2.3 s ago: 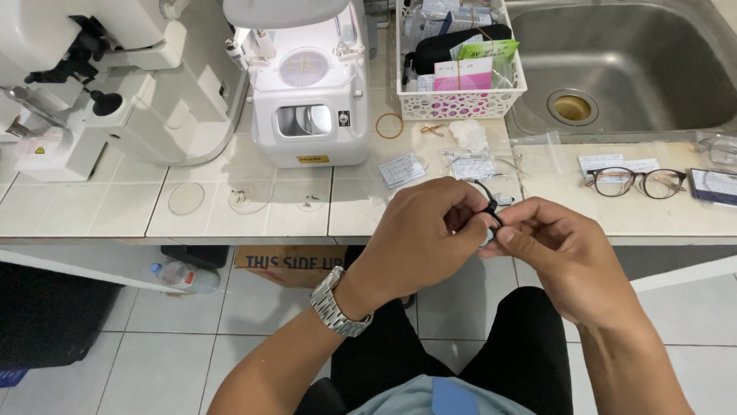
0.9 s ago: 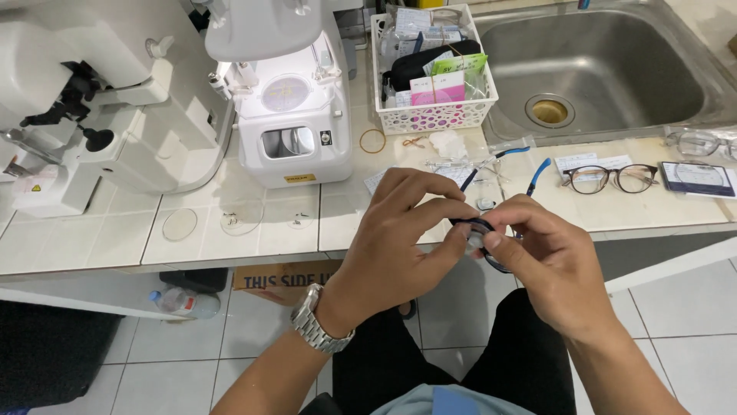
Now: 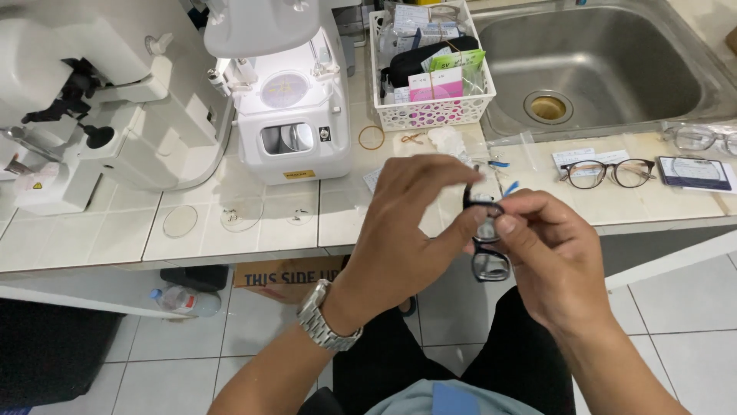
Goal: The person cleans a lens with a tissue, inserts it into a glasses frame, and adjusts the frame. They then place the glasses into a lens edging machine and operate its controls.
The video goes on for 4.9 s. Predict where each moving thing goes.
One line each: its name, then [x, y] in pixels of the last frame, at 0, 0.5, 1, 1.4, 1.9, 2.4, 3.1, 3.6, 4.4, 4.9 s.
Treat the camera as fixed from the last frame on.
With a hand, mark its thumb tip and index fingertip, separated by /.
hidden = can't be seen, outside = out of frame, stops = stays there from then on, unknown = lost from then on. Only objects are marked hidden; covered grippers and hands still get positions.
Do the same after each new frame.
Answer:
black glasses frame with blue temple tips: [487, 240] [480, 211] [472, 207] [458, 213] [454, 223] [458, 221] [452, 223] [453, 222] [449, 220] [441, 221]
clear cut eyeglass lens: [485, 224] [478, 222] [481, 213] [483, 207] [485, 216] [483, 221] [477, 229] [477, 226] [474, 223] [469, 222]
small lens blocking pad: [486, 229] [476, 229] [482, 217] [486, 209] [489, 220] [484, 226] [477, 232] [477, 230] [476, 226] [471, 226]
left hand: [476, 213]/[469, 190] [474, 209]/[480, 204] [478, 214]/[477, 220] [459, 217]/[462, 219] [444, 212]/[462, 224] [450, 231]/[459, 231] [449, 231]/[446, 240] [450, 230]/[448, 240] [443, 229]/[448, 235] [432, 233]/[446, 231]
right hand: [503, 225]/[499, 215] [493, 225]/[487, 217] [489, 226]/[487, 220] [507, 209]/[506, 206] [513, 211]/[509, 207] [509, 218]/[504, 214] [504, 221]/[503, 226] [499, 224]/[496, 218] [499, 218]/[494, 216] [493, 214]/[485, 214]

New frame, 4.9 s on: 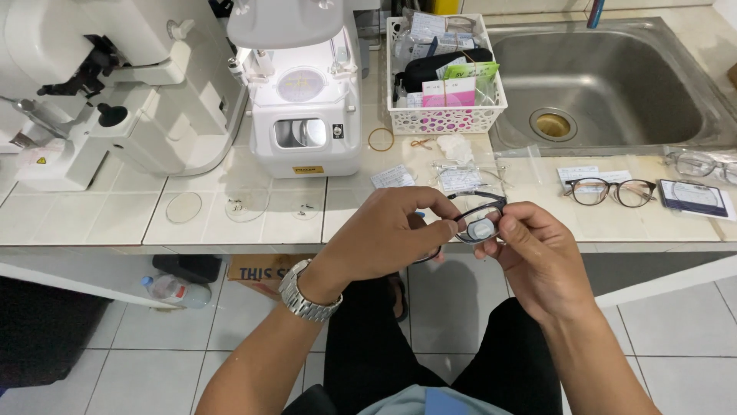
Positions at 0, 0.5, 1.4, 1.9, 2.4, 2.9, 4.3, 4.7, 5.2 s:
black glasses frame with blue temple tips: [454, 221] [447, 222] [449, 219] [458, 208] [455, 205] [448, 221] [454, 217] [456, 212] [434, 202]
clear cut eyeglass lens: [479, 225] [476, 224] [474, 220] [488, 216] [485, 216] [475, 228] [478, 210] [480, 222] [482, 229]
small lens blocking pad: [480, 229] [479, 227] [477, 223] [493, 221] [488, 220] [476, 233] [481, 206] [485, 212] [490, 221]
left hand: [448, 231]/[460, 230] [443, 226]/[457, 220] [447, 211]/[463, 217] [410, 230]/[431, 202] [402, 213]/[424, 204] [459, 237]/[465, 217] [459, 215]/[463, 216] [465, 215]/[465, 222] [441, 203]/[444, 207]
right hand: [504, 218]/[496, 218] [503, 215]/[493, 217] [500, 213]/[486, 215] [515, 218]/[504, 213] [511, 215]/[502, 209] [501, 220]/[491, 216] [474, 218]/[464, 227] [482, 228]/[464, 221] [500, 222]/[485, 225]

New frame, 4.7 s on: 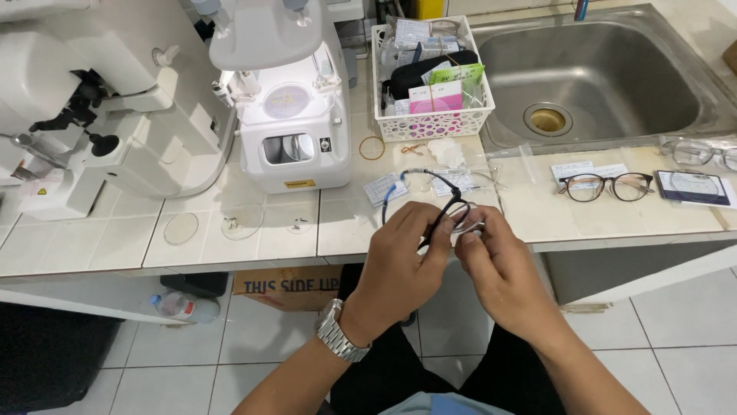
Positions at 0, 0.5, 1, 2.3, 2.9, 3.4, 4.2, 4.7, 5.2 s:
black glasses frame with blue temple tips: [438, 221] [417, 211] [406, 202] [379, 201] stops
clear cut eyeglass lens: [468, 227] [471, 234] [482, 232] [436, 226] [419, 226] [403, 226] stops
small lens blocking pad: [473, 217] [479, 225] [485, 233] [437, 228] [389, 226] [302, 212] [241, 131] [241, 117] [222, 111]
left hand: [449, 223]/[451, 229] [426, 212]/[430, 214] [422, 210]/[422, 208] [421, 232]/[423, 214] [389, 233]/[383, 218] [300, 221]/[301, 202] [232, 133]/[239, 130] [235, 114]/[240, 118] [220, 111]/[228, 108]
right hand: [471, 232]/[453, 226] [490, 225]/[475, 229] [481, 244]/[487, 231] [447, 237]/[441, 230] [400, 233]/[395, 227] [315, 217]/[306, 214] [250, 132]/[251, 140] [247, 112]/[246, 129] [210, 86]/[225, 117]

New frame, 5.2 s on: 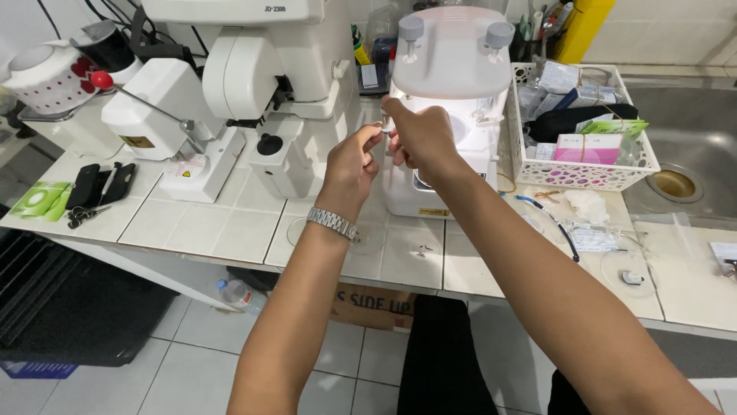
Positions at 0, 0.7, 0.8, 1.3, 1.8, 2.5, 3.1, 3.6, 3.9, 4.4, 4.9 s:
black glasses frame with blue temple tips: [555, 234] [555, 234] [555, 234] [533, 247] outside outside outside outside hidden hidden hidden
clear cut eyeglass lens: [565, 280] [565, 280] [565, 280] [567, 280] outside outside outside hidden hidden hidden hidden
left hand: [382, 129]/[382, 126] [382, 172]/[385, 162] [431, 213]/[440, 198] [531, 258]/[536, 248] outside outside outside unknown
right hand: [389, 106]/[389, 136] [510, 174]/[496, 176] [594, 220]/[577, 213] [565, 288]/[570, 269] outside outside outside unknown

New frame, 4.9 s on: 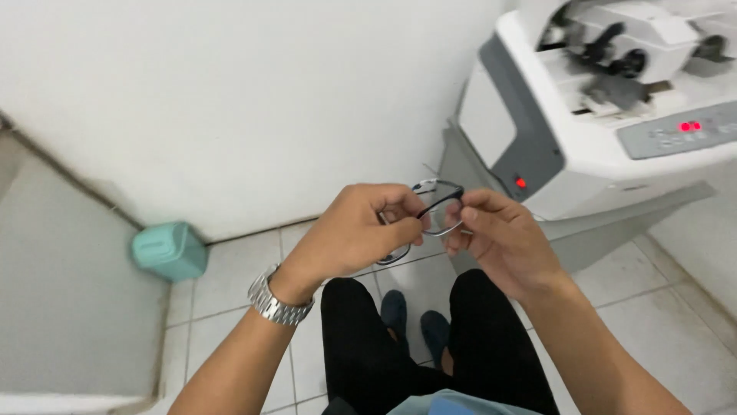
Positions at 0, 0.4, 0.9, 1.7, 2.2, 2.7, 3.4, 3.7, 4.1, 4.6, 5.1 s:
black glasses frame with blue temple tips: [419, 217] [545, 226] [659, 195] [682, 148] [663, 149] [674, 152] outside outside [673, 238] [665, 246] [671, 252]
clear cut eyeglass lens: [441, 218] [564, 226] [683, 194] [706, 150] [684, 151] [697, 156] outside outside [724, 98] [675, 67] hidden
left hand: [416, 224]/[424, 235] [548, 228]/[550, 238] [662, 197]/[664, 203] [723, 136]/[718, 142] [695, 143]/[687, 143] [706, 148]/[704, 147] outside outside [682, 243]/[682, 244] [660, 256]/[652, 262] [664, 261]/[657, 266]
right hand: [464, 214]/[459, 206] [679, 167]/[661, 152] [719, 141]/[696, 131] [716, 153]/[706, 147] [689, 161]/[685, 152] [703, 165]/[694, 158] outside outside [723, 97]/[730, 89] [670, 79]/[679, 63] [670, 81]/[674, 71]

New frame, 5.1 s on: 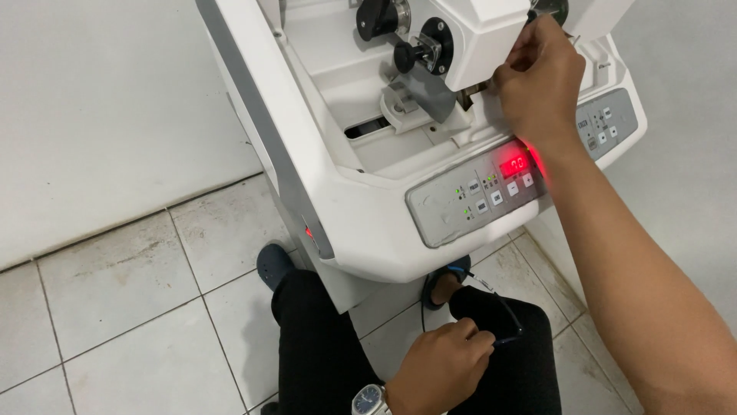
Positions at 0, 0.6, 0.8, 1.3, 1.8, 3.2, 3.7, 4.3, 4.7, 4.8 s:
right hand: [509, 73]/[513, 58] [508, 76]/[503, 69] [512, 74]/[499, 72] [507, 76]/[492, 72] [512, 73]/[510, 75] [512, 74]/[514, 62] [512, 68]/[513, 52] [507, 74]/[516, 45] [509, 78]/[519, 55] [508, 76]/[517, 60]

